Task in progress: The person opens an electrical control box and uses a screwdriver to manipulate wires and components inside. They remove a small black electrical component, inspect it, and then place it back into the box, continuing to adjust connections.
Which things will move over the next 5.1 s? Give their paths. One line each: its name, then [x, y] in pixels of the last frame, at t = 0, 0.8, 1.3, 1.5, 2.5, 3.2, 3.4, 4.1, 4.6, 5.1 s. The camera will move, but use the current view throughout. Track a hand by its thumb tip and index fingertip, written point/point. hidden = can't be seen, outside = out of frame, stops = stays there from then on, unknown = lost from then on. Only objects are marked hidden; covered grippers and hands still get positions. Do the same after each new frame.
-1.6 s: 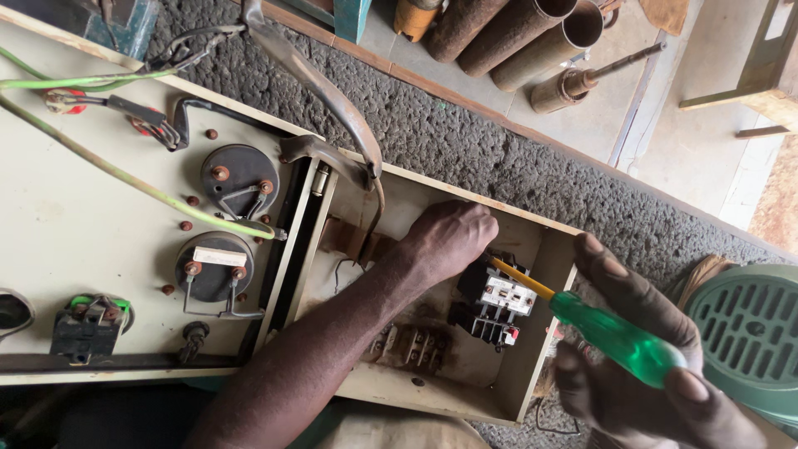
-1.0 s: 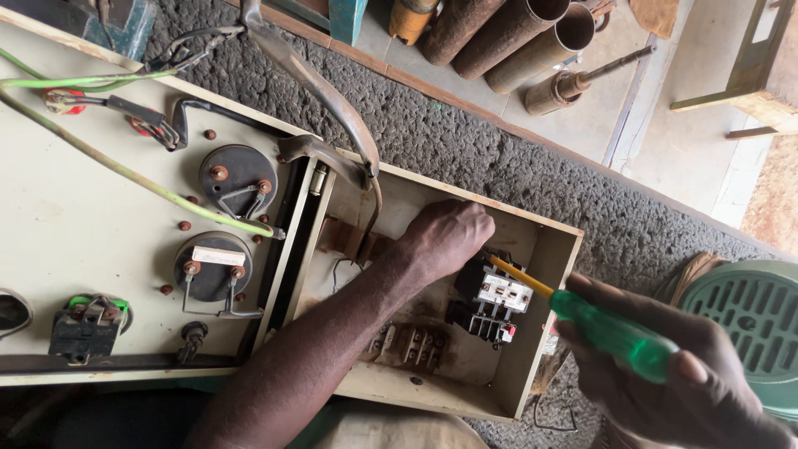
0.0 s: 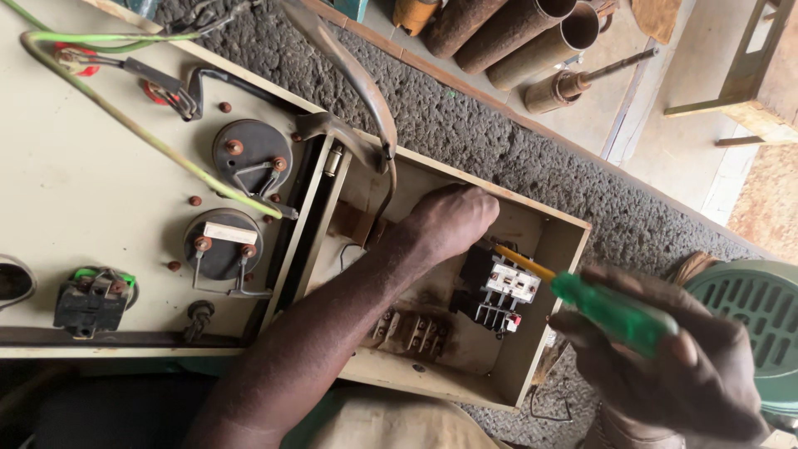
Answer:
green and yellow screwdriver: [567, 286] [556, 284] [573, 291] [578, 291] [678, 373] [666, 320] [691, 361] outside [689, 427] [678, 406]
left hand: [474, 216]/[479, 207] [484, 216]/[488, 206] [485, 209]/[481, 206] [481, 202]/[479, 201] [500, 231]/[511, 196] [462, 220]/[468, 207] [479, 206]/[480, 206] [528, 329]/[528, 273] [512, 314]/[510, 267] [512, 308]/[518, 265]
right hand: [596, 329]/[616, 265] [556, 307]/[666, 302] [562, 281]/[590, 274] [569, 293]/[605, 265] [620, 381]/[707, 372] [638, 344]/[686, 314] [626, 327]/[666, 304] outside [725, 408]/[747, 400] [709, 384]/[734, 377]

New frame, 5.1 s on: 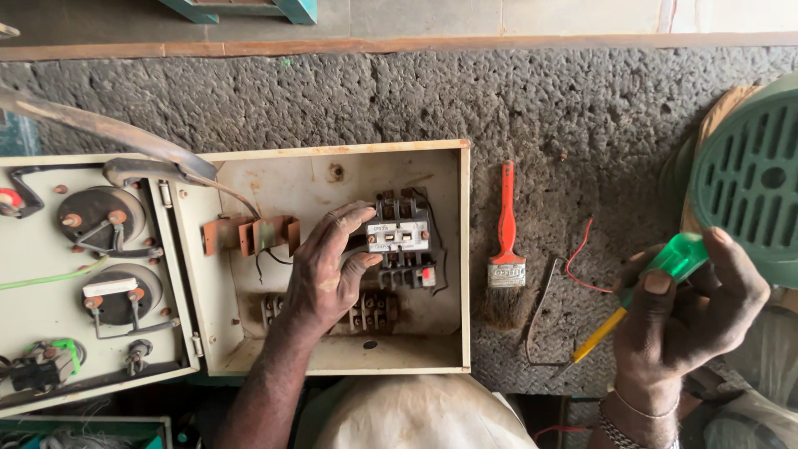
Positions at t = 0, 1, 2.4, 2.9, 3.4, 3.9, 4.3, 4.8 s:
green and yellow screwdriver: [627, 306] [616, 291] outside outside [371, 416] outside [217, 443] outside
left hand: [381, 253]/[367, 209] [380, 250]/[371, 208] [373, 256]/[363, 217] [366, 255]/[375, 231] [364, 253]/[374, 227] [360, 253]/[368, 226] [360, 244]/[374, 222] [393, 319]/[407, 305]
right hand: [660, 267]/[710, 246] [643, 250]/[688, 231] outside outside outside outside outside outside

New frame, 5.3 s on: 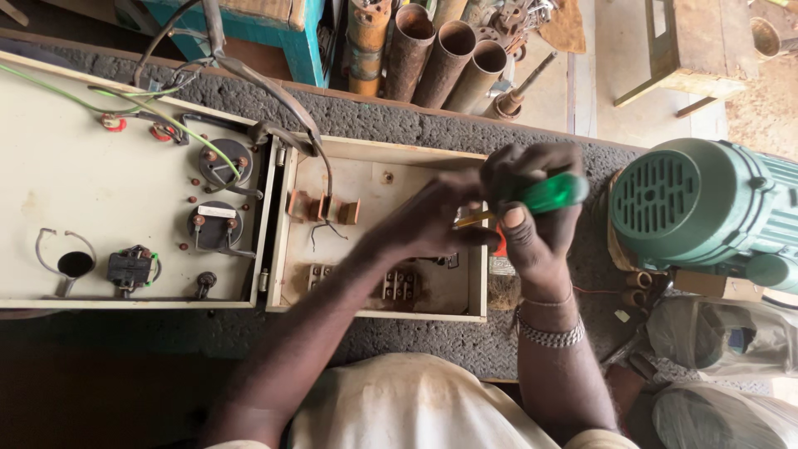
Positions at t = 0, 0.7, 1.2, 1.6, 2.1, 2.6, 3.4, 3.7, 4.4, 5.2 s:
green and yellow screwdriver: [514, 207] [528, 205] [507, 209] [496, 209] [476, 186] [497, 205] [520, 249] [525, 252] [526, 253] [607, 242]
black relay with red button: [441, 257] [441, 257] [441, 257] [441, 257] [441, 257] [441, 257] [443, 251] [450, 259] [478, 172] [452, 147]
left hand: [498, 241]/[503, 201] [484, 231]/[483, 210] [472, 228]/[476, 215] [468, 229]/[472, 218] [469, 228]/[466, 208] [469, 242]/[480, 214] [438, 263]/[434, 238] [452, 276]/[444, 251] [482, 151]/[474, 146] [437, 123]/[434, 115]
right hand: [506, 213]/[520, 162] [558, 202]/[553, 181] [536, 220]/[565, 161] [594, 194]/[564, 198] [579, 151]/[494, 178] [539, 223]/[495, 206] [495, 227]/[507, 220] [495, 243]/[515, 211] [499, 241]/[514, 207] [661, 228]/[640, 215]

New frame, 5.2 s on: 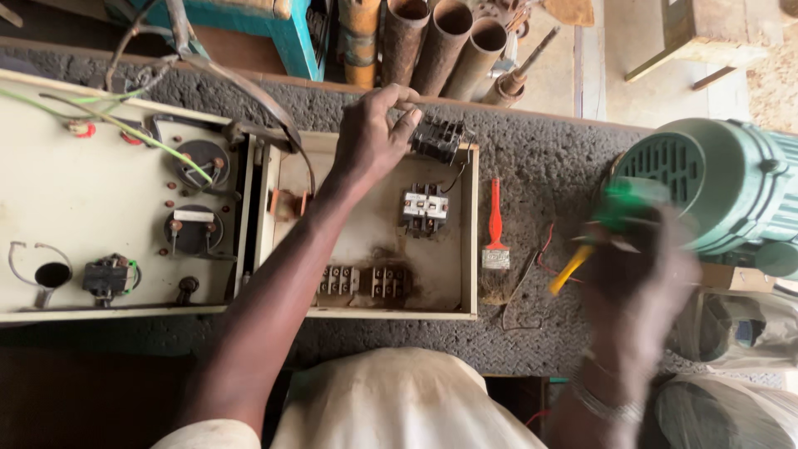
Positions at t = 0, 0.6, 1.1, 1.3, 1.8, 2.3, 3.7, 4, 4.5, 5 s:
green and yellow screwdriver: [595, 239] [525, 222] [502, 211] [496, 209] [474, 229] [474, 233] [497, 235] [490, 237] [536, 232] [608, 293]
left hand: [418, 114]/[415, 106] [424, 238]/[426, 192] [418, 232]/[415, 187] [418, 232]/[415, 186] [418, 232]/[415, 185] [418, 233]/[416, 188] [424, 234]/[420, 192] [422, 235]/[422, 193] [422, 235]/[426, 194] [425, 237]/[426, 200]
right hand: [652, 225]/[631, 210] [562, 208]/[670, 206] [528, 205]/[609, 194] [526, 203]/[596, 190] [521, 251]/[548, 223] [502, 245]/[541, 220] [504, 227]/[598, 216] [499, 232]/[575, 217] [561, 223]/[653, 212] [626, 280]/[665, 256]

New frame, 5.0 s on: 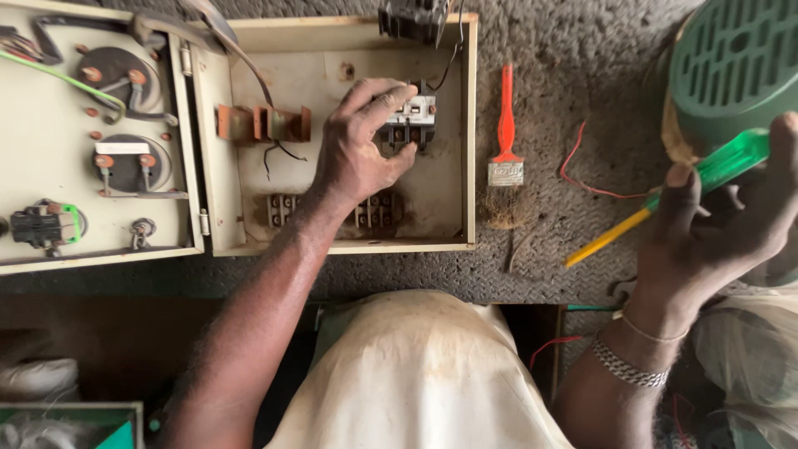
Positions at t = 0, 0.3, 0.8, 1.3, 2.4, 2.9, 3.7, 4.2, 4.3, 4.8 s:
green and yellow screwdriver: [657, 206] [631, 194] [593, 193] [602, 189] [654, 191] [656, 182] [656, 182] [656, 182] [656, 182] [667, 188]
red-handled paintbrush: [506, 146] [506, 146] [506, 146] [506, 146] [506, 146] [515, 131] [586, 75] stops
left hand: [416, 145]/[411, 93] [413, 147]/[415, 89] [420, 143]/[417, 87] [418, 141]/[422, 84] [415, 136]/[421, 80] [414, 136]/[418, 80] [410, 140]/[414, 82] [410, 125]/[413, 73] [404, 118]/[407, 73] [390, 119]/[397, 83]
right hand: [688, 186]/[758, 148] [644, 156]/[709, 110] [611, 143]/[644, 110] [632, 210]/[639, 201] [645, 197]/[654, 191] [529, 195]/[537, 166] [572, 185]/[590, 149] [734, 271]/[724, 246] [759, 290]/[746, 270] [620, 270]/[652, 260]

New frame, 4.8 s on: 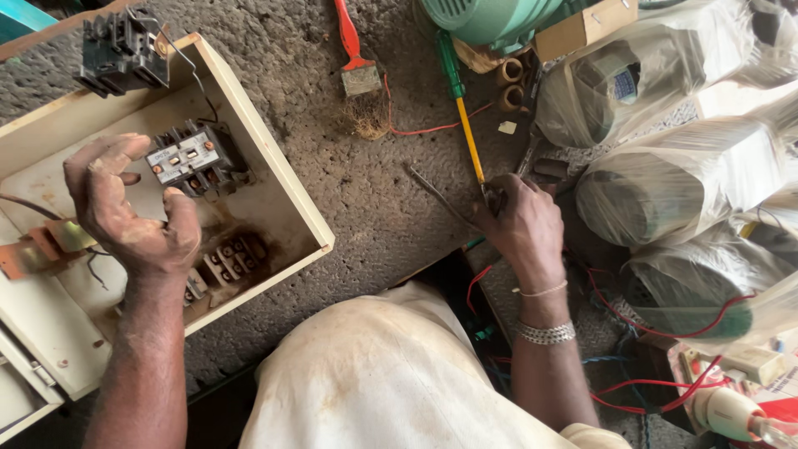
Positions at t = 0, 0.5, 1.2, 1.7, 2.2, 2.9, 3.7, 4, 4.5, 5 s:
green and yellow screwdriver: [464, 118] [408, 109] [401, 105] [401, 105] [384, 96] [382, 101] stops
red-handled paintbrush: [355, 56] [355, 56] [355, 56] [355, 56] [355, 56] [329, 43] [315, 68] stops
short red wire: [399, 132] [399, 132] [399, 132] [399, 132] [399, 132] [351, 109] [322, 117] stops
brown sandpaper piece: [531, 211] [531, 211] [668, 241] [555, 200] [537, 194] stops
left hand: [165, 190]/[145, 154] [155, 179]/[147, 151] [155, 193]/[133, 152] [152, 182]/[115, 153] [195, 265]/[172, 248] [155, 277]/[137, 258] [189, 248]/[168, 237] [193, 213]/[111, 159] [200, 194]/[151, 139] [201, 201]/[147, 137]
right hand: [476, 205]/[495, 183] [395, 203]/[418, 173] [622, 239]/[680, 191] [542, 221]/[577, 159] [373, 150]/[402, 91] [315, 37]/[303, 29] [330, 189]/[307, 184] [252, 274]/[233, 267] [262, 268]/[252, 263] [260, 269]/[251, 265]

